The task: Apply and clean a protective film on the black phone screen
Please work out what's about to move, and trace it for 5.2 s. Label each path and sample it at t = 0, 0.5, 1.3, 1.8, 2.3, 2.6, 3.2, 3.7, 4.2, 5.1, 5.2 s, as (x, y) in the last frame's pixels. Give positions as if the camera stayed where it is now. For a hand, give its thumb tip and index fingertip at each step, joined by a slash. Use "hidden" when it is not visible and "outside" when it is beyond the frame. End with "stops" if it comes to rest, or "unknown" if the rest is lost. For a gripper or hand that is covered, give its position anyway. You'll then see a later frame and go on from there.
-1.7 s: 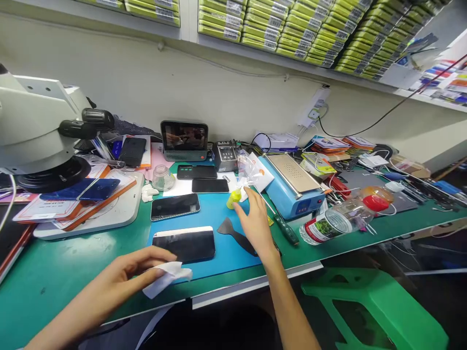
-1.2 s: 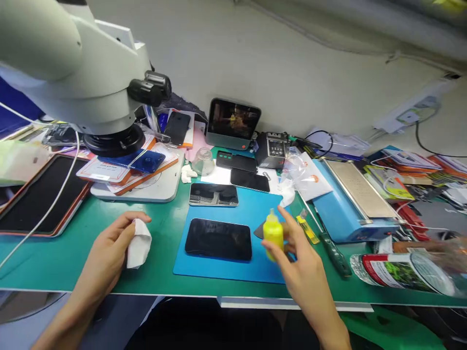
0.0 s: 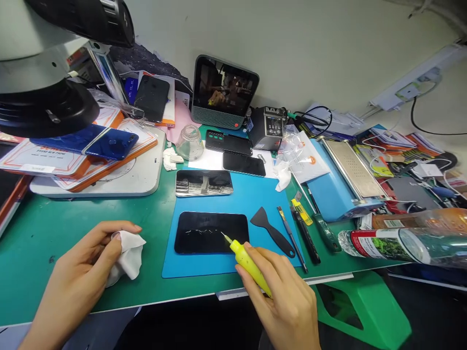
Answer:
white cleaning cloth: (128, 256) (156, 277) (219, 324) (257, 315) (245, 241) (238, 238) (243, 240) (244, 241) (243, 235) (241, 236) (236, 218)
yellow needle-tip squeeze bottle: (251, 267) (284, 261) (280, 189) stops
right hand: (243, 265)/(242, 248) (276, 257)/(280, 235) (302, 233)/(305, 205) (266, 299)/(257, 307) (253, 278)/(246, 244) (223, 280)/(232, 241) (223, 283)/(238, 238) (221, 285)/(239, 239) (221, 273)/(240, 233) (220, 273)/(235, 234) (219, 257)/(232, 224)

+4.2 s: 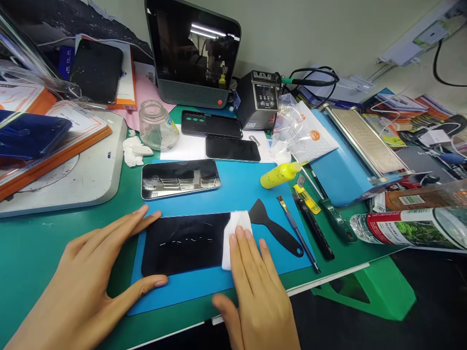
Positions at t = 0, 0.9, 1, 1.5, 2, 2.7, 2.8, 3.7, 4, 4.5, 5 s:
white cleaning cloth: (236, 238) (234, 240) (226, 218) (219, 216) (211, 222) (206, 242) (198, 217) (224, 223) (189, 230) (214, 230) (228, 245)
left hand: (158, 270)/(146, 208) (156, 268)/(143, 208) (156, 267)/(144, 208) (156, 267)/(146, 211) (161, 270)/(146, 210) (161, 273)/(144, 211) (159, 272)/(142, 210) (147, 265)/(134, 214) (147, 269)/(127, 214) (148, 266)/(133, 213) (145, 268)/(137, 219)
right hand: (211, 292)/(232, 237) (210, 293)/(226, 239) (206, 274)/(221, 226) (190, 278)/(211, 225) (185, 278)/(201, 230) (176, 295)/(190, 245) (164, 282)/(188, 229) (180, 267)/(216, 221) (146, 293)/(182, 229) (223, 247)/(212, 237) (234, 272)/(223, 251)

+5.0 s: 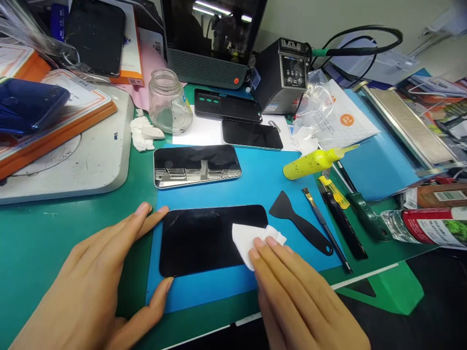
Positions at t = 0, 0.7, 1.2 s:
white cleaning cloth: (255, 243) (228, 233) (242, 231)
left hand: (161, 265)/(152, 212) (163, 269)/(144, 208) (162, 267)/(142, 208)
right hand: (265, 274)/(252, 251) (201, 307)/(219, 233) (204, 292)/(218, 234)

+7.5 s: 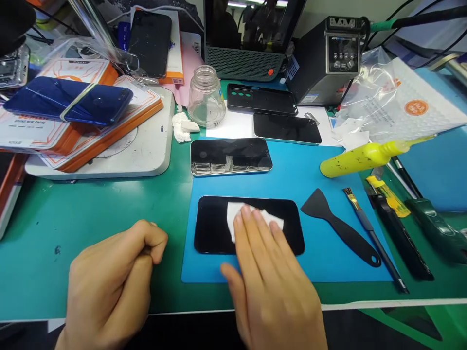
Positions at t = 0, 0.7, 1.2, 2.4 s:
white cleaning cloth: (252, 222) (287, 225) outside hidden
left hand: (141, 249)/(153, 274) (138, 259)/(151, 270) unknown
right hand: (223, 264)/(235, 221) (267, 261)/(278, 232) outside/(297, 314) unknown

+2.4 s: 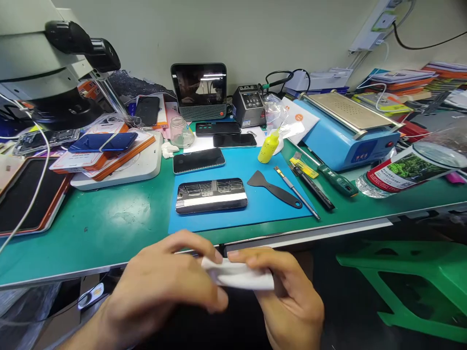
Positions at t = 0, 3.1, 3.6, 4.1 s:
white cleaning cloth: (237, 275) hidden hidden (134, 207)
yellow needle-tip squeeze bottle: (269, 147) (257, 200) (280, 167) (269, 149)
right hand: (248, 268)/(246, 263) (254, 205)/(245, 186) (271, 168)/(270, 150) (265, 149)/(284, 127)

